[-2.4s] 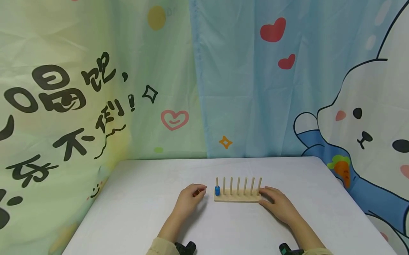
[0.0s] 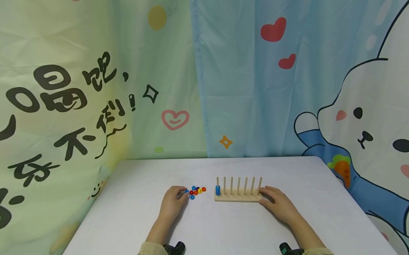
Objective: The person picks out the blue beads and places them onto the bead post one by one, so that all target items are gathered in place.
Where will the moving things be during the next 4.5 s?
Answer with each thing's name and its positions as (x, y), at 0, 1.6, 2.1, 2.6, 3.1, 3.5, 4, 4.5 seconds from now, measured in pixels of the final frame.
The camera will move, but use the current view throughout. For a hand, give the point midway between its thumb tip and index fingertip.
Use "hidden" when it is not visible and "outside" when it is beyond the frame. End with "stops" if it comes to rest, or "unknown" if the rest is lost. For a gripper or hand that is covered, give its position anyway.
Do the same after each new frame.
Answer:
light blue bead: (187, 191) (217, 176) (218, 178) (218, 182) (218, 185) stops
left hand: (194, 189) (222, 174) (223, 177) (222, 180) (222, 183) (220, 184) (206, 187) (198, 193)

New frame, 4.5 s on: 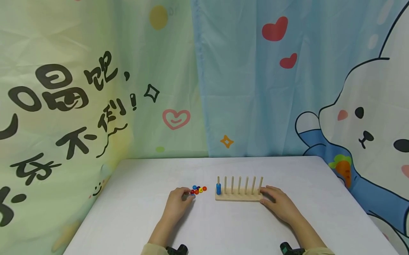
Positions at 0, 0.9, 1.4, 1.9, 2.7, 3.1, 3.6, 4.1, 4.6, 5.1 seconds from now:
light blue bead: hidden (193, 197) (193, 198) (197, 192) (211, 177) (217, 176) (219, 176) (218, 179) (219, 182) (218, 183)
left hand: (198, 193) (199, 195) (199, 195) (203, 190) (217, 175) (222, 174) (223, 174) (224, 177) (223, 180) (222, 181)

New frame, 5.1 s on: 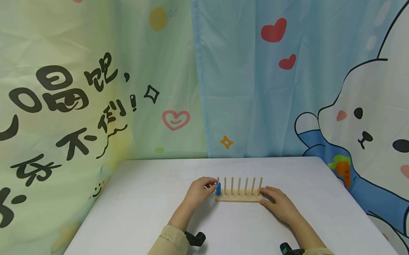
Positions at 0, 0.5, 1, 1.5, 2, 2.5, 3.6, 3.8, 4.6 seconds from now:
light blue bead: (195, 188) (195, 188) (195, 188) (194, 188) (194, 188) (193, 187) (214, 175) (217, 175) hidden
left hand: (222, 182) (210, 180) (197, 185) (200, 186) (201, 186) (200, 186) (220, 173) (223, 173) unknown

